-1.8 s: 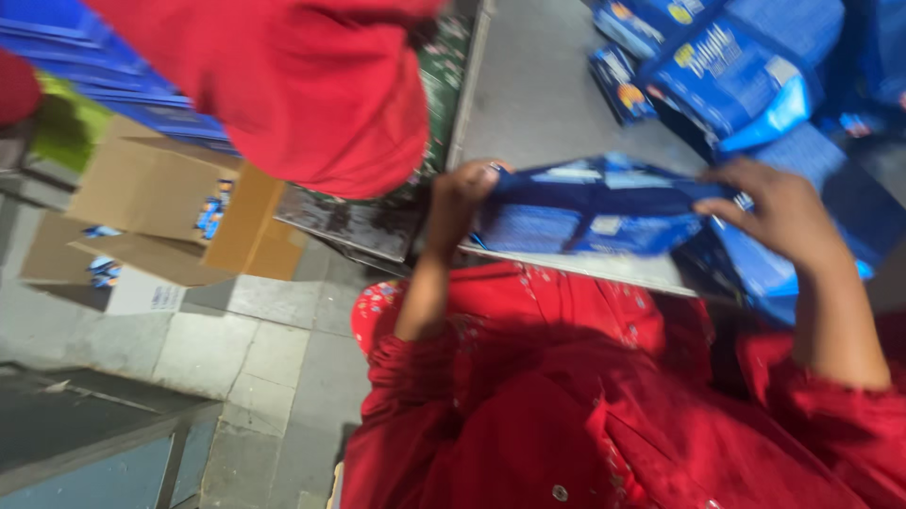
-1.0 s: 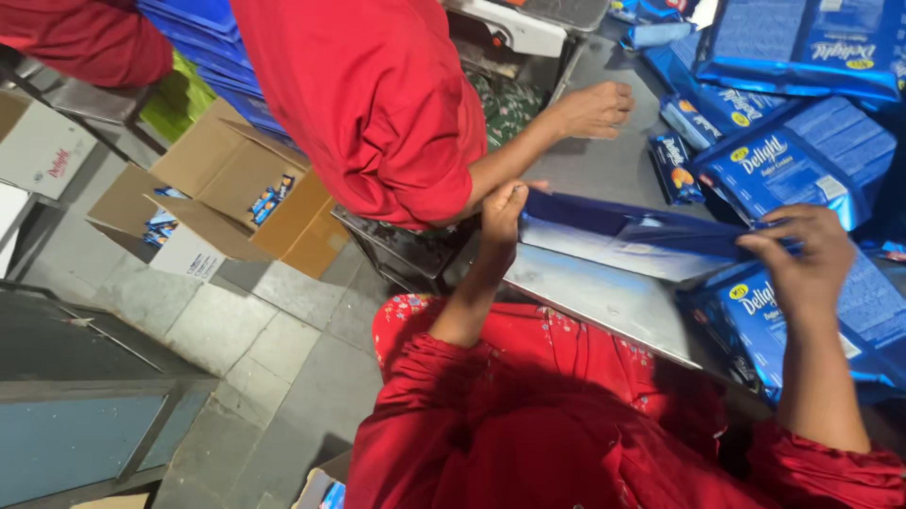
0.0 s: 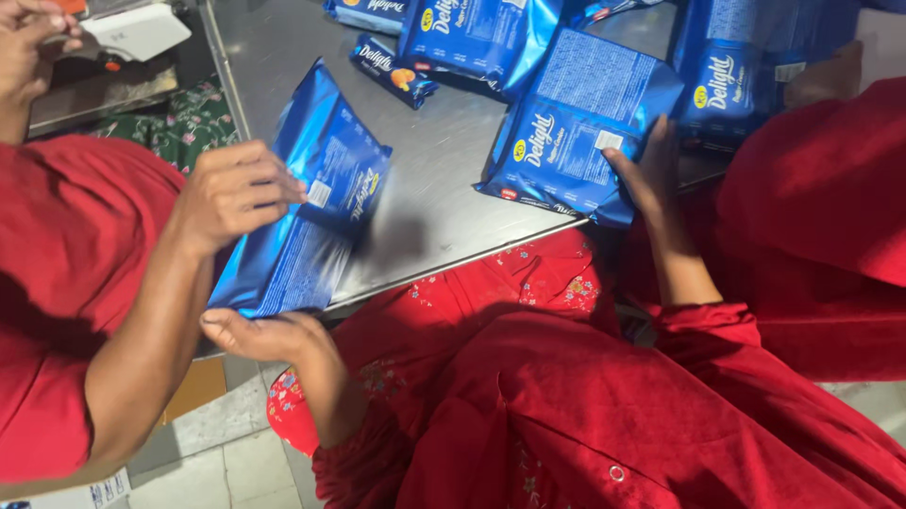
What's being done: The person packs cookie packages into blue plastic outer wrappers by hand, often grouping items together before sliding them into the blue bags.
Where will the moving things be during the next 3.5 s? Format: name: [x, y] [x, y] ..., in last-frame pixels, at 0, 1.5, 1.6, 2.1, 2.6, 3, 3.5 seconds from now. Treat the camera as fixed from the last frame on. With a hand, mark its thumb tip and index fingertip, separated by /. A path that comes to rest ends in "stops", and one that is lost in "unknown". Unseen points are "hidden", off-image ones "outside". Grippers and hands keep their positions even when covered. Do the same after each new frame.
blue Delight cookie bag: [583, 130] [405, 191] [393, 223] [420, 240] [399, 244] [412, 243] [323, 238]
left hand: [204, 314]/[214, 294] [429, 225]/[388, 209] [354, 238]/[302, 231] [369, 210]/[373, 188] [290, 235]/[310, 222] [310, 220]/[329, 215] [241, 303]/[249, 302]
right hand: [606, 152]/[665, 112] [548, 201]/[499, 143] [500, 200]/[436, 136] [552, 195]/[533, 132] [605, 119]/[617, 116] [560, 107]/[575, 104] [519, 85]/[516, 81]

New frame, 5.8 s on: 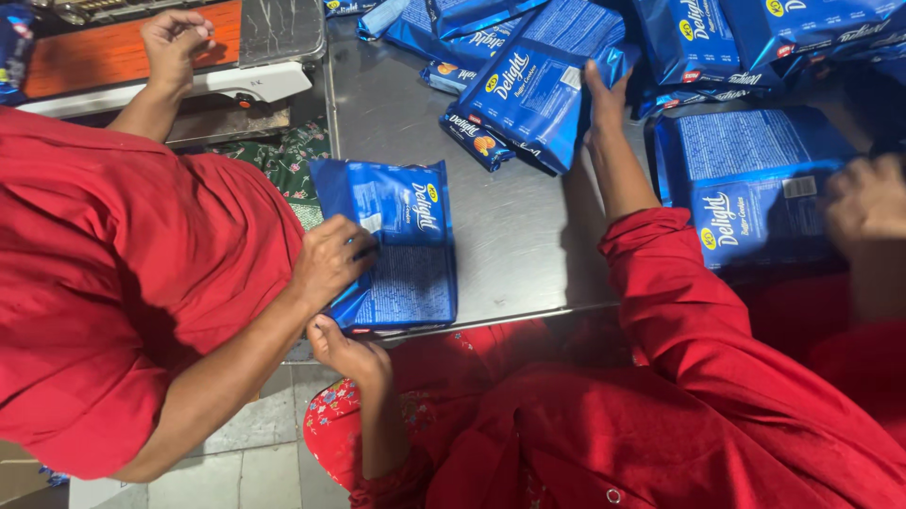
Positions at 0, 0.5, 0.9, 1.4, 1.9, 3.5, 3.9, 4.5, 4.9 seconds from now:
blue Delight cookie bag: [389, 243] [406, 228] [437, 207] outside stops
blue Delight cookie bag: [545, 78] [550, 97] [578, 237] [622, 167] [614, 326] [575, 238] stops
blue Delight cookie bag: hidden hidden hidden hidden hidden hidden outside outside [483, 32]
left hand: [364, 260]/[371, 255] [385, 267]/[380, 244] [416, 242]/[437, 235] [470, 295]/[438, 264] [531, 240]/[542, 234] [445, 220]/[423, 193] [419, 234]/[400, 206] [415, 240]/[398, 213] [415, 220]/[373, 193]
right hand: [589, 66]/[622, 49] [593, 91]/[633, 62] [624, 222]/[622, 199] [671, 157]/[653, 153] [691, 309]/[676, 275] [570, 122]/[585, 96] outside outside outside

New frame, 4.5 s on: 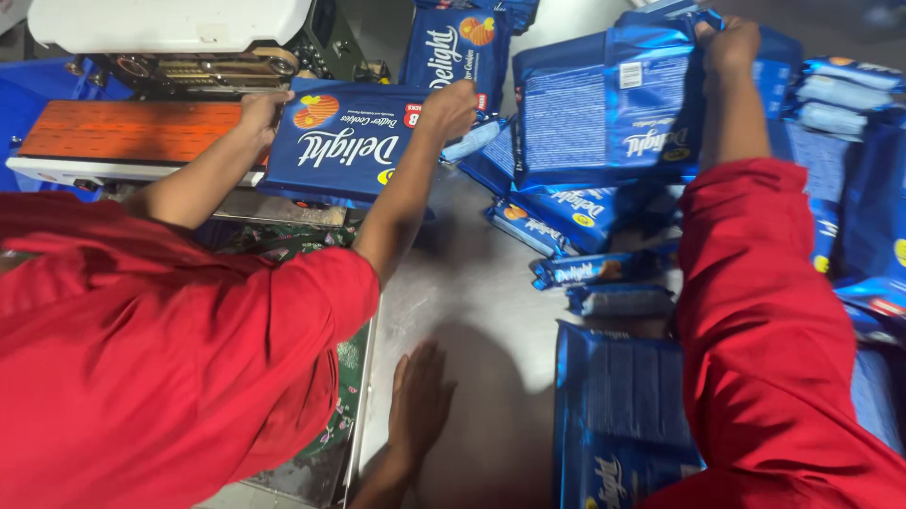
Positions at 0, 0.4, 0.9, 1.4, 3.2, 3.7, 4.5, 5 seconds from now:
blue Delight cookie bag: [609, 110] [574, 208] [492, 402] [487, 408] [303, 75] [303, 75] [303, 75] hidden
blue Delight cookie bag: hidden hidden hidden hidden [686, 89] [715, 78] [722, 119] [478, 425]
left hand: [453, 382]/[441, 349] [457, 353]/[420, 318] [435, 476]/[399, 421] outside/[383, 460] [334, 158]/[334, 162] [347, 20]/[363, 15] [472, 381]/[431, 319] [439, 508]/[378, 451]
right hand: [691, 25]/[697, 27] [697, 141]/[702, 149] [610, 422]/[610, 396] [570, 447]/[572, 413] [782, 24]/[774, 38] [772, 36]/[770, 46] [809, 106]/[807, 112] [588, 434]/[567, 399]

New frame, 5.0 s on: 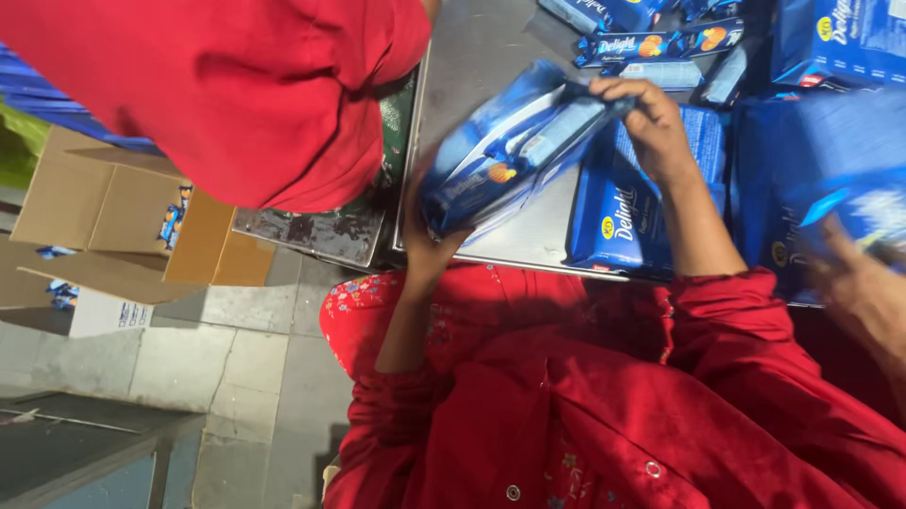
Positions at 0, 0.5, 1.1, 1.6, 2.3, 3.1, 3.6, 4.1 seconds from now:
blue Delight cookie bag: [517, 153] [501, 186] [503, 189] [500, 207] [509, 205] [525, 190] [538, 100] [502, 164]
left hand: [475, 228]/[422, 175] [453, 241]/[408, 199] [437, 166]/[410, 134] [435, 162]/[430, 159] [432, 152]/[432, 155] [533, 140]/[570, 140] [439, 192]/[429, 191] [436, 185]/[433, 192]
right hand: [633, 106]/[613, 91] [580, 177]/[579, 147] [483, 136]/[495, 134] [491, 157]/[482, 147] [460, 178]/[462, 168] [577, 91]/[587, 75] [626, 61]/[654, 50] [565, 69]/[579, 51]

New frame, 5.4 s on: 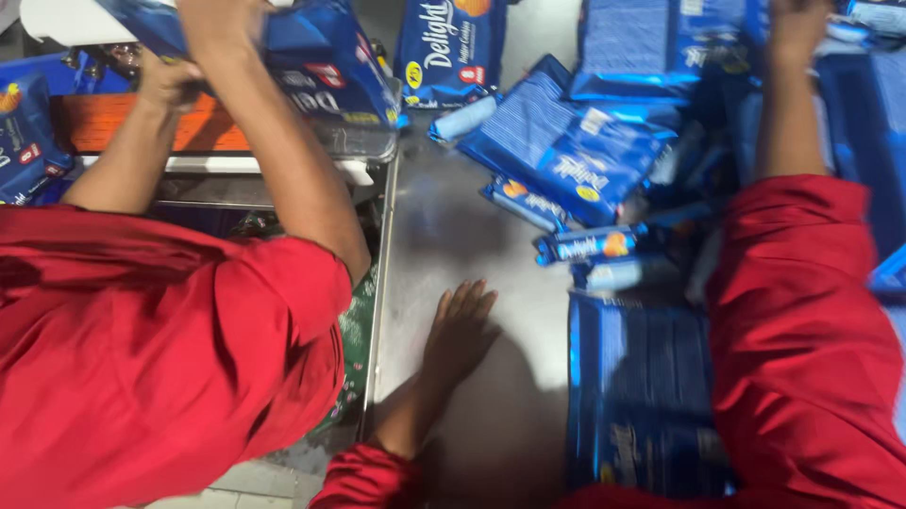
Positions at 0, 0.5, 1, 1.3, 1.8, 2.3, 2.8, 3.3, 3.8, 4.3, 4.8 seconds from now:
blue Delight cookie bag: [665, 42] [665, 42] outside [582, 154] [466, 430] [456, 445] [450, 450] [452, 438] [414, 443] [449, 452] [411, 370]
left hand: [495, 334]/[490, 296] [504, 320]/[494, 281] [490, 330]/[480, 294] [487, 308]/[441, 262] [447, 454]/[398, 412] [433, 478]/[372, 436] [377, 473]/[393, 448] [383, 475]/[382, 456] [321, 457]/[322, 450] [323, 448]/[324, 446] [286, 429]/[294, 431]

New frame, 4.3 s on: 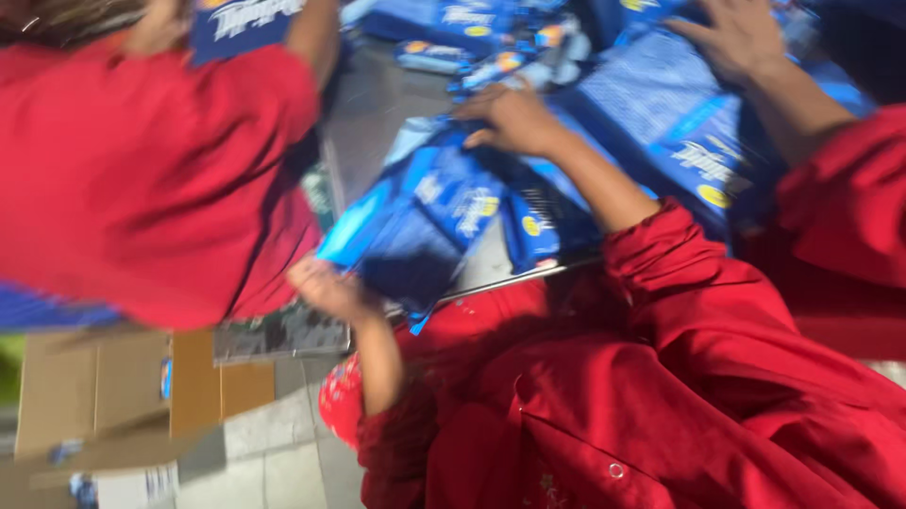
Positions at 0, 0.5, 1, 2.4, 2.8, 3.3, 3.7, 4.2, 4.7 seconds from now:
blue Delight cookie bag: [418, 219] [379, 195] [390, 192] [345, 87] outside outside outside hidden hidden
blue Delight cookie bag: [665, 120] [665, 120] [665, 120] [665, 120] [665, 120] [665, 120] [696, 119] [527, 174] [442, 263]
left hand: [319, 265]/[321, 268] [285, 265]/[293, 277] [307, 261]/[314, 273] [321, 218]/[318, 214] [543, 186]/[540, 167] [598, 164]/[582, 143] [633, 127]/[603, 121] [485, 216]/[493, 186] [366, 298]/[311, 289]
right hand: [467, 143]/[461, 112] [656, 210]/[662, 171] [614, 319]/[590, 280] [745, 171]/[746, 161] [731, 106]/[735, 104] [838, 133]/[819, 109] [817, 110]/[813, 150] [628, 156]/[646, 91] [438, 286]/[387, 257]

